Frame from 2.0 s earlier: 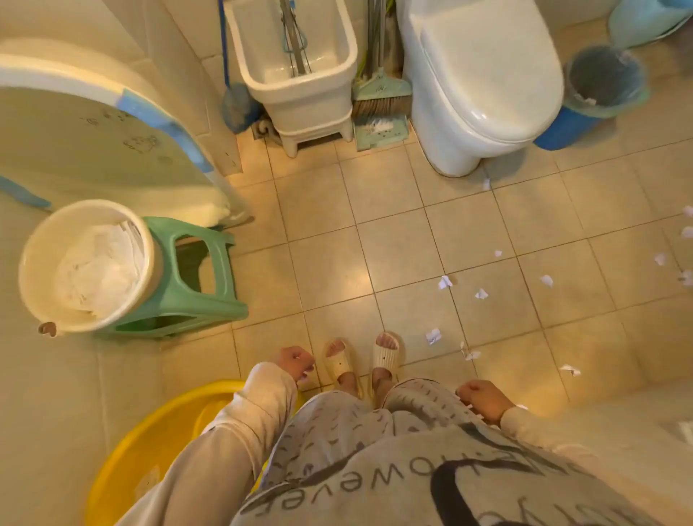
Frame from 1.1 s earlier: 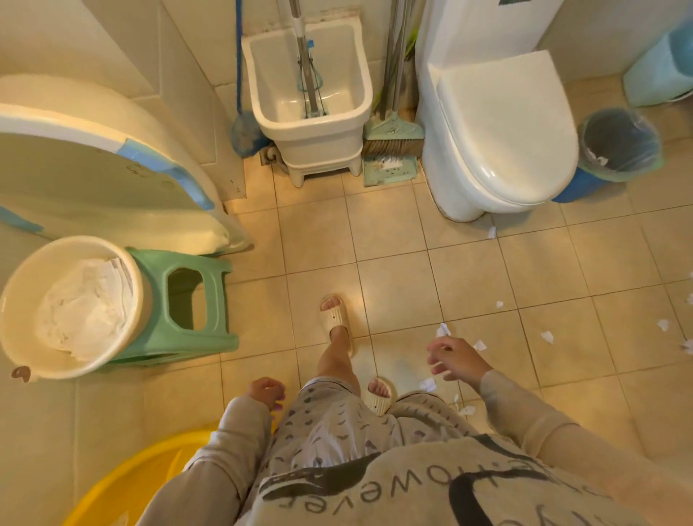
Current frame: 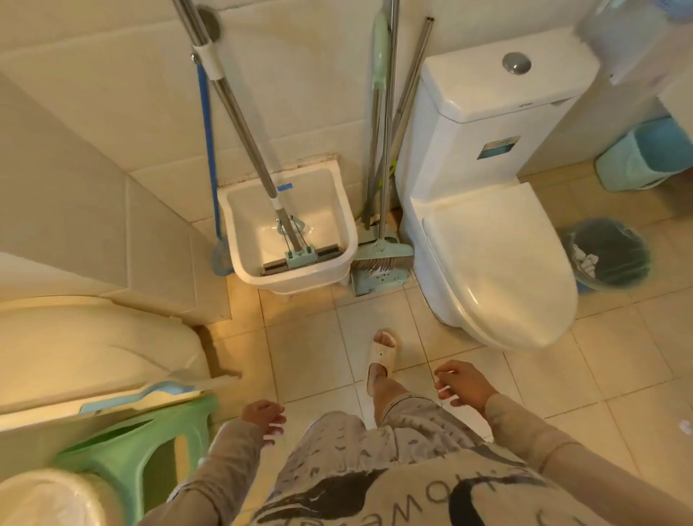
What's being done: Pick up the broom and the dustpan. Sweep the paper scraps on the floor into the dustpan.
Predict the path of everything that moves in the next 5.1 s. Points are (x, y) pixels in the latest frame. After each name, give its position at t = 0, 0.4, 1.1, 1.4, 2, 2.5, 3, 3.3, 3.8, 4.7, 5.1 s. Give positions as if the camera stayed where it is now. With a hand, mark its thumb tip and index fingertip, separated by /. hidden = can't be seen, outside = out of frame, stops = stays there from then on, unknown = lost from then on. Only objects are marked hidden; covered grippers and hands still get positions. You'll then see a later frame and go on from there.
green broom with metal pole: (388, 136) (388, 136) (388, 136) (388, 136) (394, 86) (432, 132) (441, 215) (427, 213) (380, 314) (428, 519) (419, 501)
green long-handled dustpan: (379, 269) (379, 269) (379, 269) (379, 269) (376, 174) (394, 184) (408, 202) (395, 222) (450, 192) (450, 457) (459, 444)
left hand: (276, 411)/(282, 416) (303, 340)/(309, 341) (356, 81)/(357, 86) (359, 37)/(385, 22) (377, 48)/(385, 43) (404, 93)/(406, 98) (430, 161)/(429, 164) (442, 168)/(443, 174) (439, 230)/(448, 229) (500, 444)/(506, 418) (516, 440)/(522, 412)
right hand: (438, 374)/(433, 375) (448, 319)/(442, 322) (404, 140)/(400, 141) (402, 59)/(400, 53) (404, 44)/(387, 58) (437, 123)/(443, 105) (445, 200)/(451, 195) (430, 207)/(434, 196) (384, 316)/(390, 315) (422, 514)/(428, 519) (399, 489)/(402, 496)

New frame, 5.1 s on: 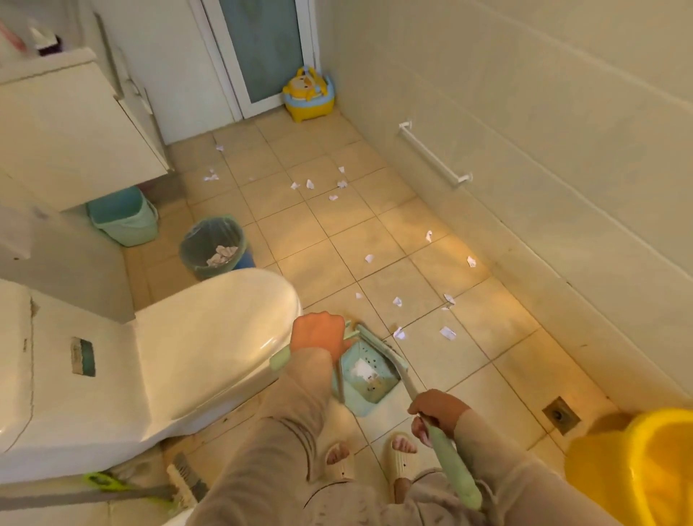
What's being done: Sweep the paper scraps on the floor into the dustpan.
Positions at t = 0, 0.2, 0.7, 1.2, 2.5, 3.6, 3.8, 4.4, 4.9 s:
green broom with metal pole: (417, 399) (419, 399) (450, 363) (444, 410) (508, 375) (487, 343) (490, 379) (519, 345) (511, 279)
green long-handled dustpan: (366, 374) (364, 375) (371, 364) (372, 365) (415, 343) (408, 336) (407, 340) (408, 342) (426, 319)
white paper scrap: (448, 300) (448, 300) (448, 300) (448, 300) (448, 300) (425, 322) (421, 326) stops
left hand: (350, 333)/(330, 328) (349, 329)/(334, 320) (357, 321)/(337, 316) (359, 318)/(342, 313) (413, 286)/(397, 285) (400, 289)/(394, 293) (401, 282)/(394, 285) (401, 288)/(392, 288) (416, 283)/(402, 284)
right hand: (416, 416)/(418, 416) (418, 411)/(416, 414) (452, 378)/(450, 379) (445, 430)/(448, 428) (512, 397)/(515, 394) (495, 358)/(492, 361) (495, 390)/(494, 390) (528, 356)/(532, 353) (526, 288)/(533, 286)

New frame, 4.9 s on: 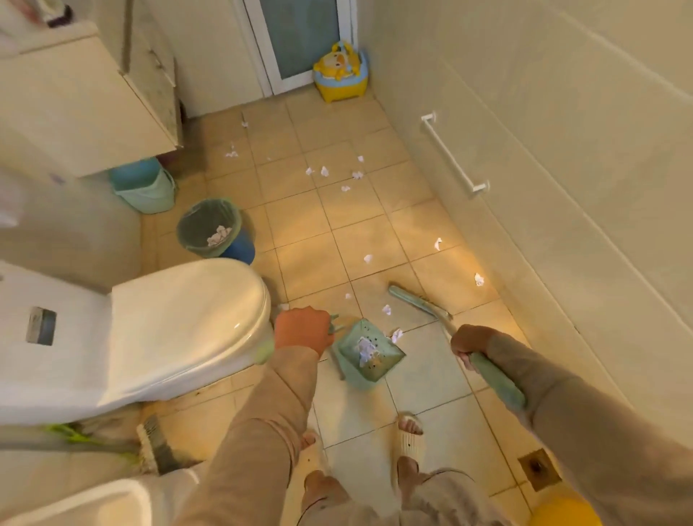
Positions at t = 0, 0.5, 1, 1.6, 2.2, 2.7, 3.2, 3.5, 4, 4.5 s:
green broom with metal pole: (455, 334) (490, 338) (434, 388) (440, 305) (423, 228) (430, 230) (406, 248) (412, 225) (352, 222) (338, 258)
green long-handled dustpan: (368, 352) (375, 359) (357, 366) (341, 344) (357, 286) (354, 289) (352, 293) (350, 289) (317, 312) (306, 317)
left hand: (327, 325)/(316, 321) (330, 333)/(314, 326) (319, 340)/(308, 337) (288, 316)/(271, 319) (320, 281)/(305, 289) (316, 280)/(296, 286) (312, 288)/(297, 296) (306, 278)/(286, 276) (266, 329)/(250, 346) (267, 336)/(253, 353)
right hand: (463, 351)/(464, 354) (496, 349)/(510, 346) (444, 410)/(443, 412) (451, 316)/(454, 312) (434, 240)/(434, 233) (441, 236)/(447, 221) (415, 253)/(417, 251) (423, 231)/(429, 220) (366, 225)/(366, 223) (353, 253)/(347, 256)

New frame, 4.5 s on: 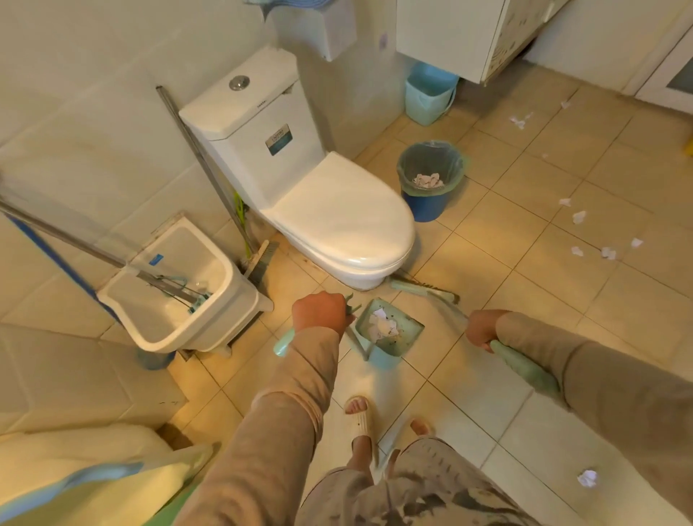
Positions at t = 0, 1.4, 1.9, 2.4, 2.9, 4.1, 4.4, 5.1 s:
green broom with metal pole: (468, 321) (516, 437) (455, 439) (517, 521) outside outside outside outside
green long-handled dustpan: (386, 331) (390, 376) (382, 377) (400, 371) (490, 418) (569, 430) (561, 421) (598, 402)
white paper scrap: (587, 478) (587, 478) (587, 478) (587, 478) hidden (523, 413) hidden hidden
left hand: (347, 309)/(330, 306) (363, 322)/(349, 307) (361, 328)/(347, 313) (384, 324)/(372, 303) (487, 348)/(476, 321) (605, 379)/(593, 356) (600, 377)/(589, 361) (666, 346)/(652, 324)
right hand: (482, 336)/(478, 329) (530, 462)/(537, 477) (454, 473)/(456, 464) outside outside outside outside outside

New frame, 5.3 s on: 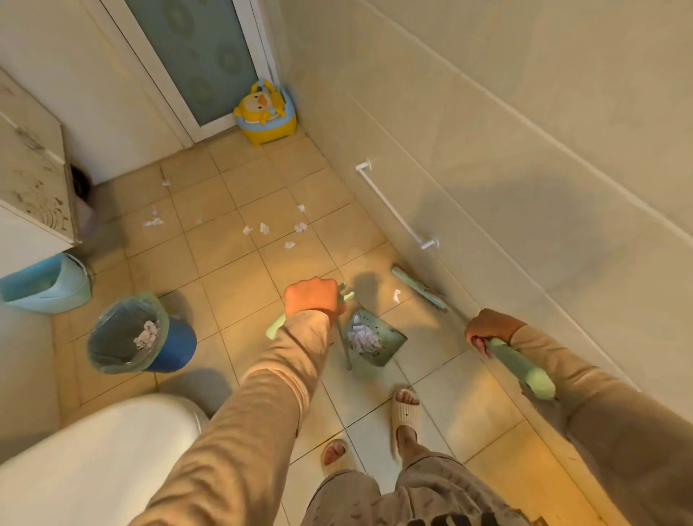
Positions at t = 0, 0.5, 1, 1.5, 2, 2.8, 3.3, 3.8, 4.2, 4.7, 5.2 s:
green broom with metal pole: (469, 324) (450, 295) (451, 306) (426, 304) (401, 236) (356, 154) (315, 137) (317, 127) (305, 104) (300, 130) (316, 127)
green long-handled dustpan: (374, 338) (377, 300) (362, 308) (348, 313) (325, 257) (282, 195) (267, 183) (272, 175) (262, 162) (256, 161) (260, 170)
white paper scrap: (301, 227) (301, 227) (301, 227) (301, 227) (301, 227) (285, 191) (265, 145) hidden hidden hidden hidden
left hand: (341, 298)/(324, 295) (332, 276)/(310, 277) (328, 276)/(311, 273) (309, 282)/(304, 274) (280, 244)/(272, 241) (236, 186)/(229, 188) (230, 177)/(223, 185) (237, 165)/(231, 169) (225, 164)/(219, 169) (224, 160)/(220, 167) (224, 159)/(218, 162)
right hand: (473, 341)/(476, 347) (449, 309)/(452, 310) (459, 316)/(466, 310) (435, 318)/(438, 316) (412, 248)/(412, 246) (366, 164)/(365, 152) (328, 145)/(325, 138) (330, 131)/(327, 120) (317, 110)/(315, 100) (313, 140)/(310, 132) (325, 133)/(322, 122)

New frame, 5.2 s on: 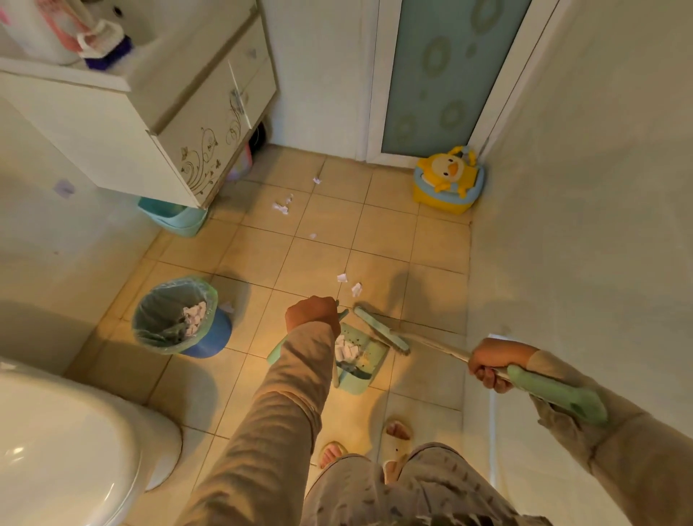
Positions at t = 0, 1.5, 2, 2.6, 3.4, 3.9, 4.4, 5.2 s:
green broom with metal pole: (468, 359) (420, 236) (428, 233) (372, 219) (274, 174) (303, 184) (304, 164) (341, 200)
green long-handled dustpan: (358, 358) (366, 276) (360, 287) (317, 288) (280, 233) (281, 229) (284, 231) (286, 233)
white paper scrap: (356, 289) (374, 251) hidden hidden hidden hidden hidden hidden
white paper scrap: (341, 278) (360, 246) hidden hidden hidden hidden hidden hidden
white paper scrap: (227, 309) (227, 309) (227, 309) (227, 309) (227, 309) (259, 237) hidden hidden
left hand: (330, 317)/(325, 307) (324, 273)/(311, 269) (319, 274)/(309, 269) (278, 289)/(266, 293) (247, 258)/(237, 268) (254, 255)/(246, 268) (257, 257)/(246, 268) (262, 243)/(253, 252)
right hand: (475, 371)/(481, 372) (433, 249)/(434, 244) (438, 240)/(443, 229) (385, 227)/(385, 225) (285, 178)/(285, 174) (312, 176)/(311, 188) (315, 164)/(315, 160) (353, 206)/(354, 201)

